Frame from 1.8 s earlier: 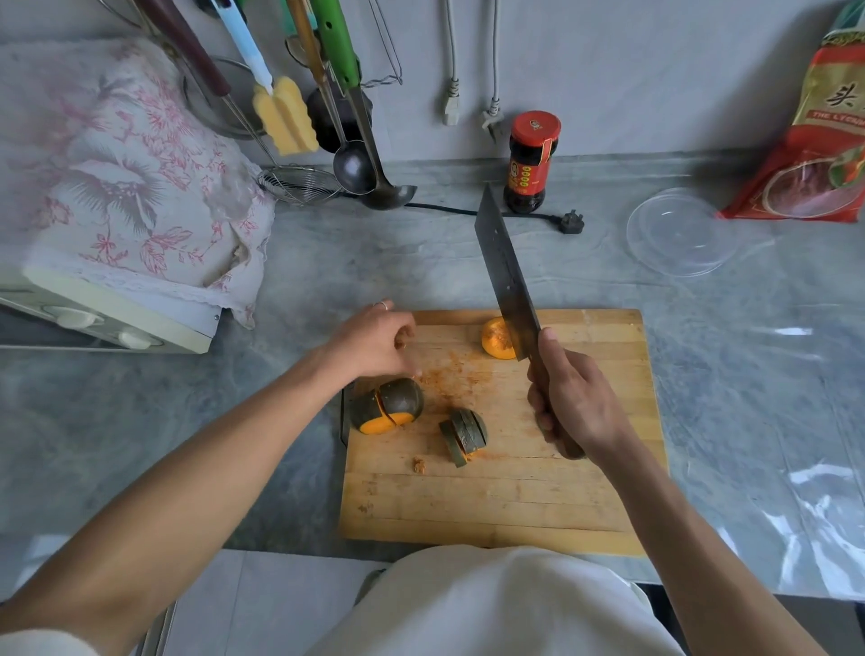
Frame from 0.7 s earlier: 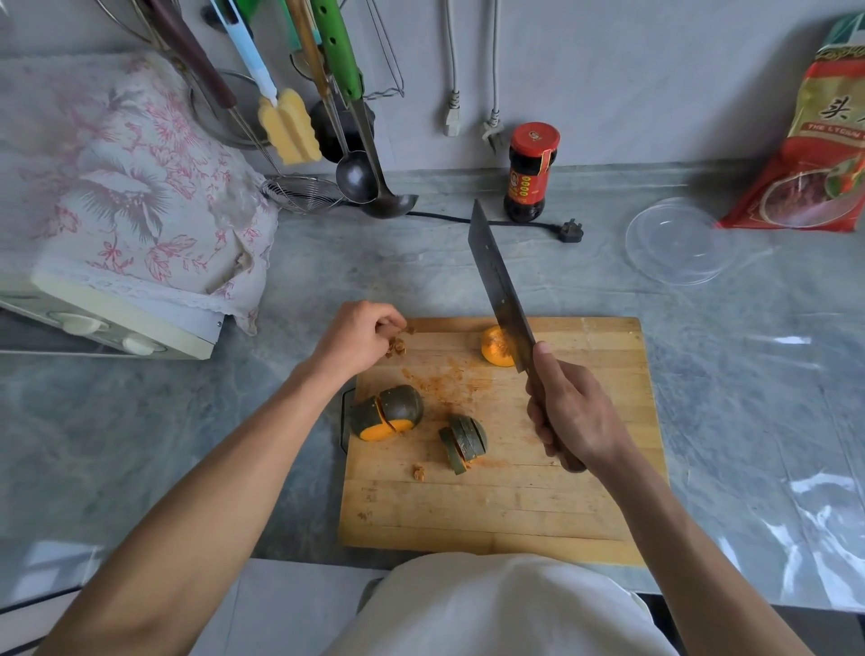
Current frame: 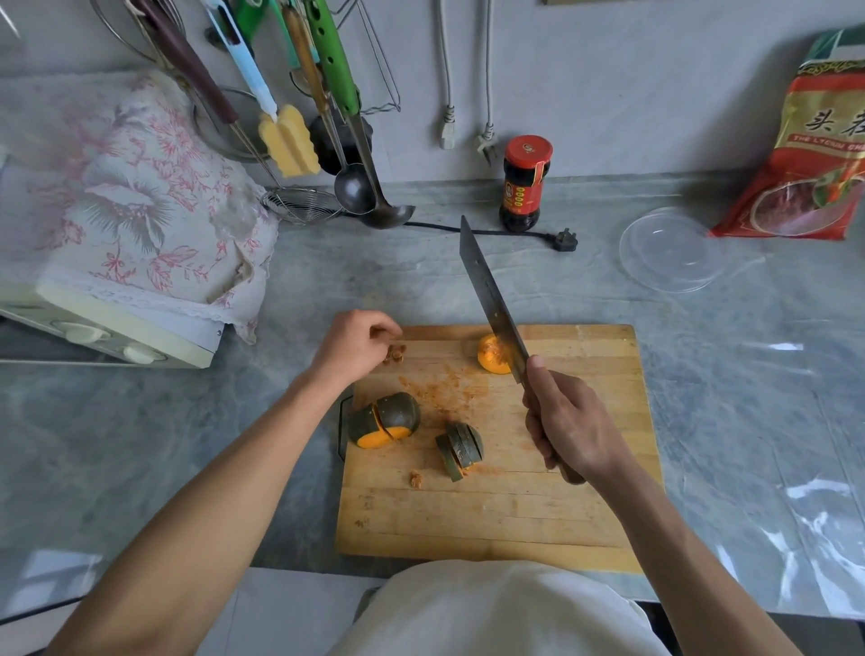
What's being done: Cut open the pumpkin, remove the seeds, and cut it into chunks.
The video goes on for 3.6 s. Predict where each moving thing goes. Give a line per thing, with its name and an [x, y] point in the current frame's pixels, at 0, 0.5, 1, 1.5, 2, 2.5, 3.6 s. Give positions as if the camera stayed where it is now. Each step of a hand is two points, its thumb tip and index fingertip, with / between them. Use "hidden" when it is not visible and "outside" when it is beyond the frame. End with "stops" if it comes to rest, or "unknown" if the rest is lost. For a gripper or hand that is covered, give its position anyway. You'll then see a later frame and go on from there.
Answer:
steel cleaver: [496, 314] [484, 321] [491, 343] [472, 398] [476, 367] [487, 325] [531, 442]
small clump of pumpkin seeds: [416, 479] [416, 479] [416, 479] [413, 484] [388, 363] [388, 353] hidden
left hand: [381, 334]/[398, 330] [386, 353]/[387, 349] [397, 385]/[407, 371] [420, 492]/[417, 469] [374, 368]/[379, 359] [380, 340]/[387, 337] [463, 474]/[488, 441]
right hand: [530, 354]/[533, 415] [522, 364]/[529, 422] [531, 391]/[538, 452] [515, 450]/[521, 508] [516, 419]/[522, 477] [525, 373]/[527, 434] [573, 499]/[575, 560]

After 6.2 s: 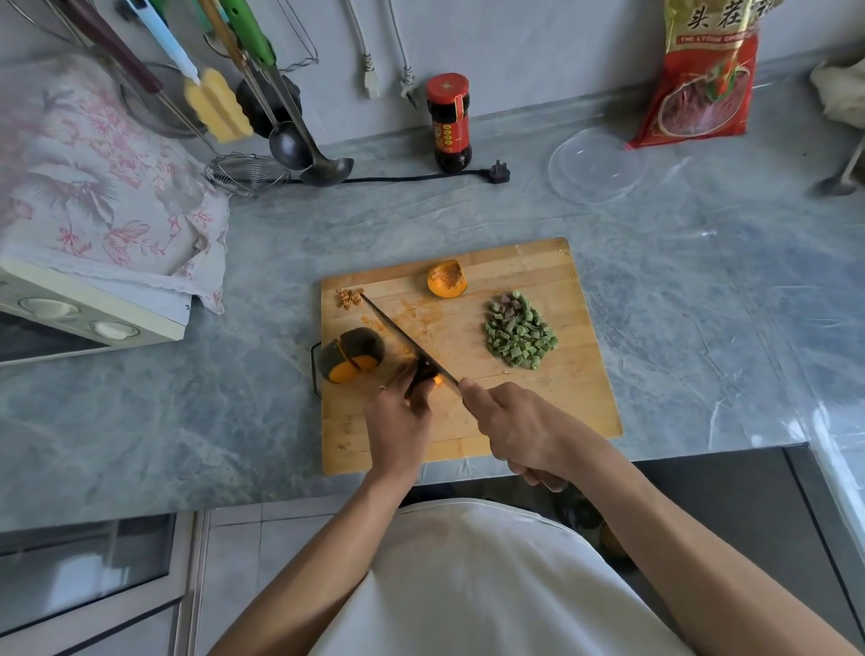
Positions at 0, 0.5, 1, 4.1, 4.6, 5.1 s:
steel cleaver: [422, 353] [427, 358] [418, 347] [402, 368] [408, 369] [409, 353]
right hand: [469, 379]/[483, 416] [469, 386]/[491, 438] [458, 381]/[468, 422] [440, 406]/[463, 455] [441, 413]/[462, 461] [444, 397]/[447, 438]

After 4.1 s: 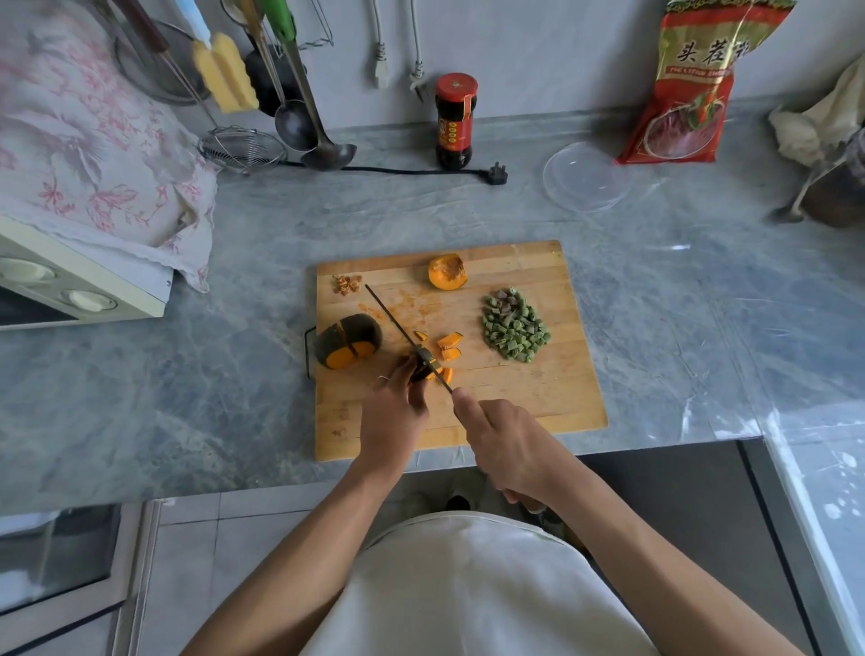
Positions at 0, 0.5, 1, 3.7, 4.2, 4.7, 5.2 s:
right hand: [456, 388]/[472, 437] [455, 395]/[469, 443] [452, 382]/[454, 421] [441, 390]/[448, 441] [460, 373]/[464, 429] [440, 395]/[454, 456] [434, 395]/[444, 453]

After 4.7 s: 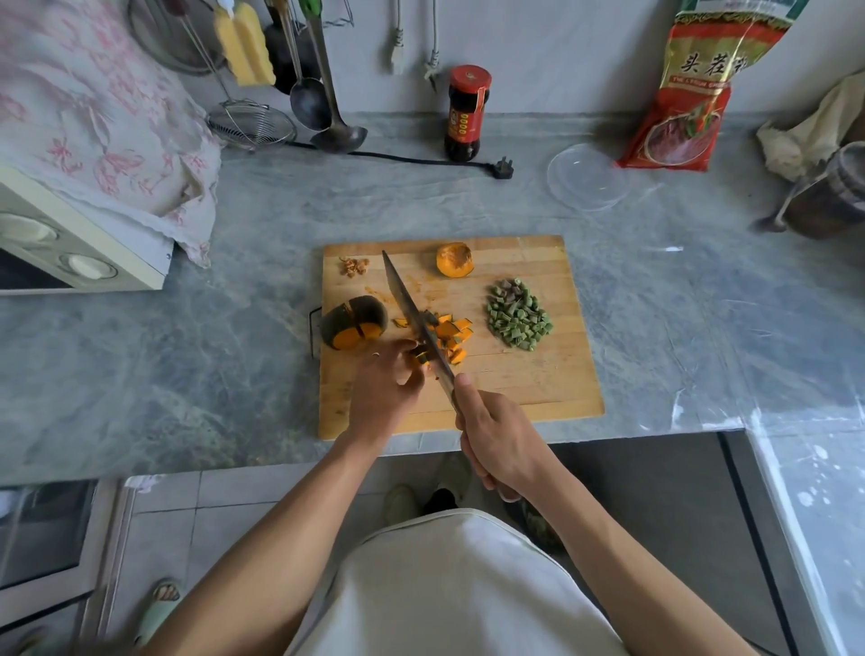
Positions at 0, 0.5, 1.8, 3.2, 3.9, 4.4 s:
steel cleaver: [423, 333] [419, 330] [423, 329] [439, 303] [432, 318] [467, 306]
stack of pumpkin slices: [439, 339] [438, 339] [439, 340] [428, 345] [450, 354] [450, 354]
left hand: [420, 361]/[417, 346] [421, 356]/[421, 346] [419, 355]/[422, 345] [404, 362]/[415, 361] [384, 319]/[390, 310] [400, 299]/[411, 288]
right hand: [456, 371]/[465, 433] [449, 372]/[455, 431] [445, 382]/[454, 434] [473, 334]/[464, 390] [458, 364]/[495, 369] [490, 355]/[526, 378]

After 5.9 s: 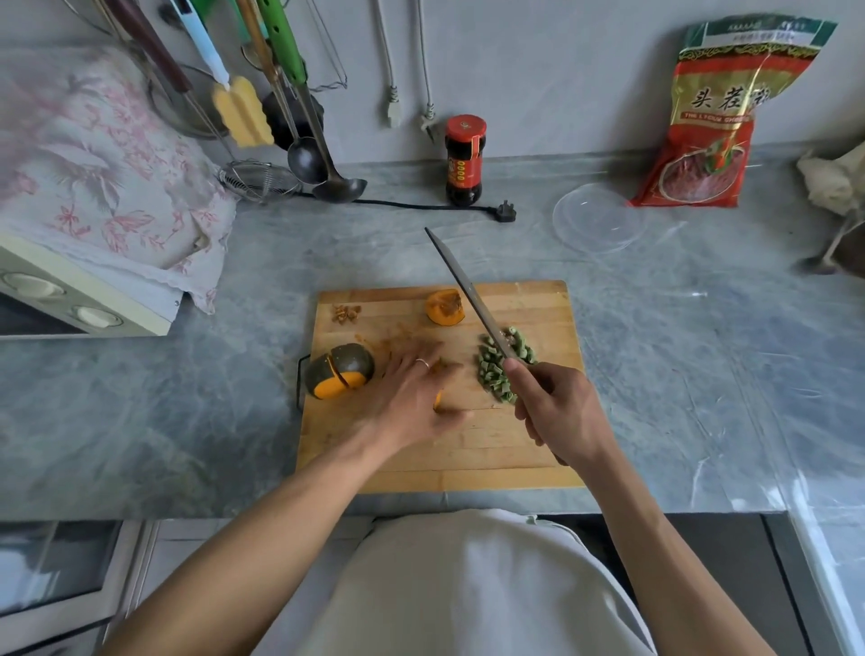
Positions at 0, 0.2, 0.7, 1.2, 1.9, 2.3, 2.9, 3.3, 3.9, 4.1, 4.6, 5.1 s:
steel cleaver: [477, 306] [470, 309] [434, 311] [418, 322] [485, 284] [486, 290] [460, 304] [459, 315] [437, 341] [429, 348] [419, 338] [413, 338]
stack of pumpkin slices: [435, 394] [414, 399] [359, 403] [354, 431] [347, 413] stops
round pumpkin end piece: [445, 307] [445, 307] [445, 307] [445, 307] [445, 306] [426, 305] [431, 366] [421, 362] [410, 359] stops
left hand: [466, 409]/[458, 368] [438, 402]/[438, 390] [450, 417]/[442, 410] [407, 421]/[397, 390] [444, 319]/[445, 271] [408, 343]/[434, 300] [433, 382]/[443, 342] [433, 375]/[409, 333] [422, 376]/[406, 348] [416, 375]/[410, 350] stops
right hand: [508, 356]/[520, 407] [501, 361]/[515, 408] [467, 362]/[483, 408] [452, 371]/[470, 415] [512, 328]/[517, 385] [510, 334]/[515, 392] [491, 348]/[499, 400] [489, 359]/[492, 403] [472, 371]/[475, 422] [469, 376]/[471, 428] [455, 365]/[472, 423] [450, 368]/[467, 418]

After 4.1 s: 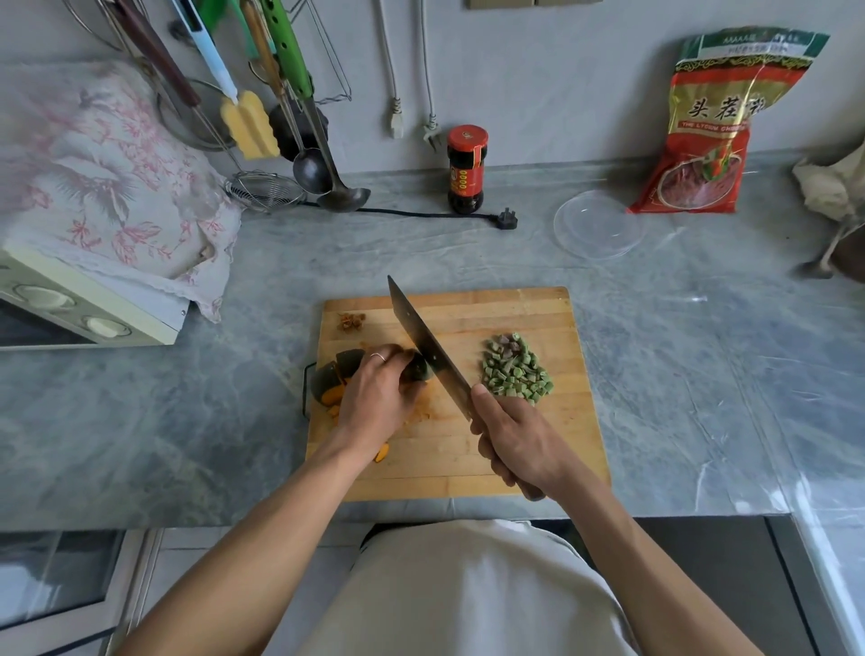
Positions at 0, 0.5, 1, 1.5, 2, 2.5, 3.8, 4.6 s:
steel cleaver: [435, 356] [425, 346] [419, 345] [426, 343] [422, 352] [414, 346] stops
left hand: [421, 382]/[415, 357] [418, 384]/[415, 357] [418, 385]/[414, 357] [416, 382]/[417, 353] [420, 384]/[415, 363] [423, 378]/[417, 362] [401, 361]/[409, 371] [403, 350]/[407, 360]
right hand: [475, 382]/[477, 434] [461, 372]/[478, 429] [456, 375]/[473, 424] [460, 375]/[467, 428] [462, 385]/[475, 436] [449, 379]/[472, 435] stops

